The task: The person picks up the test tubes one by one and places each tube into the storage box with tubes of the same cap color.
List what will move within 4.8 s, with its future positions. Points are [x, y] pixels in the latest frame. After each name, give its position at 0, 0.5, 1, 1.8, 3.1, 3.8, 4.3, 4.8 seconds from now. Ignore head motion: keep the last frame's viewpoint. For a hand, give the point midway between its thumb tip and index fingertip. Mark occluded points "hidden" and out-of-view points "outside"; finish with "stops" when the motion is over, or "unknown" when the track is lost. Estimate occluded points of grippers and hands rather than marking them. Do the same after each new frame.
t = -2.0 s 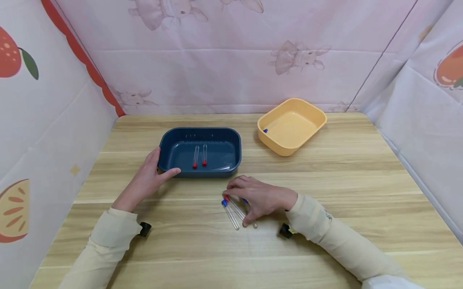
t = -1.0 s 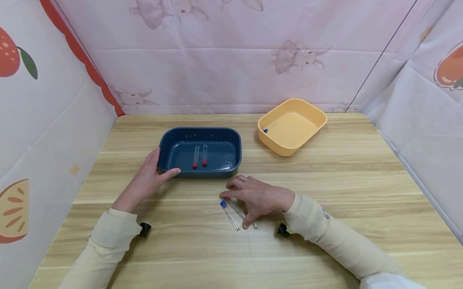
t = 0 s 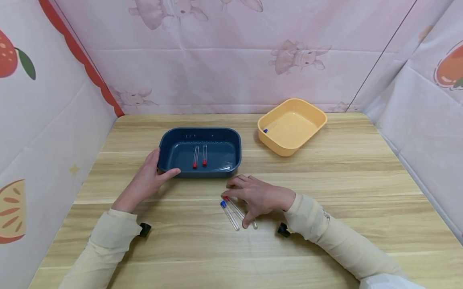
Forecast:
red-capped test tube: [236, 209] [235, 205] [236, 200] [238, 159] [218, 143] [212, 151] [210, 153] [209, 156]
right hand: [229, 210] [229, 206] [230, 201] [234, 162] [213, 143] [206, 151] [205, 151] [204, 156]

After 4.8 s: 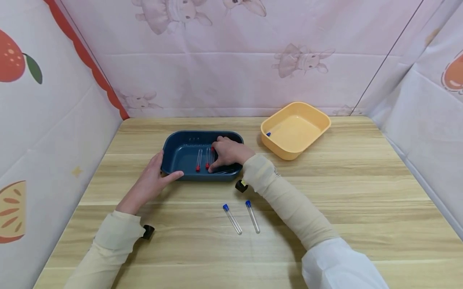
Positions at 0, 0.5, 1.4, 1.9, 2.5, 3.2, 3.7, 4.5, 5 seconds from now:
right hand: [207, 158] [206, 158] [203, 144] [210, 141] [228, 154] [257, 177] [279, 178] [315, 166] [325, 156]

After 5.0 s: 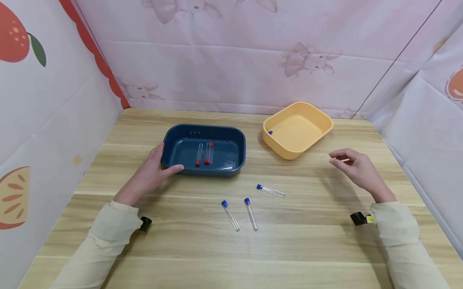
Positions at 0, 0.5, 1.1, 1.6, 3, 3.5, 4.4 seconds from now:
yellow storage box: [297, 130] [297, 130] [297, 130] [297, 130] [299, 132] [304, 137] [309, 146]
right hand: [327, 158] [333, 145] [335, 127] [331, 119] [327, 126] [332, 138] [334, 164]

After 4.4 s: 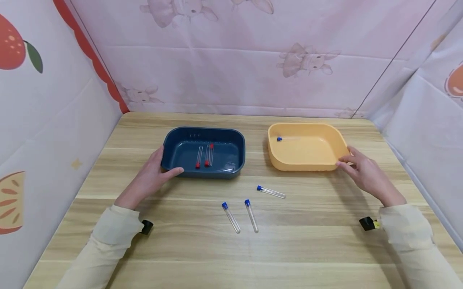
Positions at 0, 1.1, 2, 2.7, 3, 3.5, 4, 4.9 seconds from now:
yellow storage box: [307, 147] [299, 158] stops
right hand: [333, 164] [327, 178] [328, 169] stops

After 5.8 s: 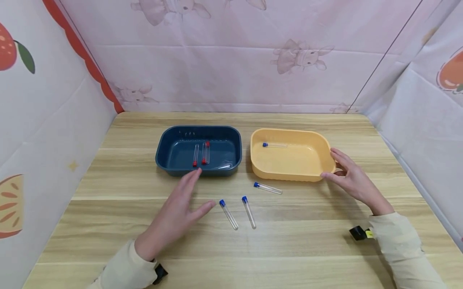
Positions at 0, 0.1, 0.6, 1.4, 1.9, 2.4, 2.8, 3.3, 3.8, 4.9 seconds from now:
blue-capped test tube: [229, 215] [229, 215] [229, 215] [229, 215] [229, 215] [230, 215] [228, 213] [229, 202] [251, 180] [291, 152]
left hand: [205, 185] [208, 189] [220, 203] [224, 211] [228, 211] [228, 213] [228, 212] [229, 202] [251, 180] [290, 154]

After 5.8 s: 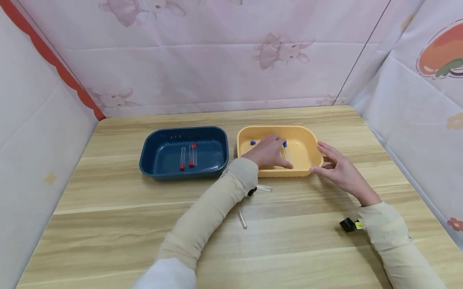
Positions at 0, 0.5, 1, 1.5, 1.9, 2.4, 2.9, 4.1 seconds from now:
left hand: [285, 155] [281, 161] [283, 154] [280, 142] [265, 143] [243, 160] [235, 184] [235, 207]

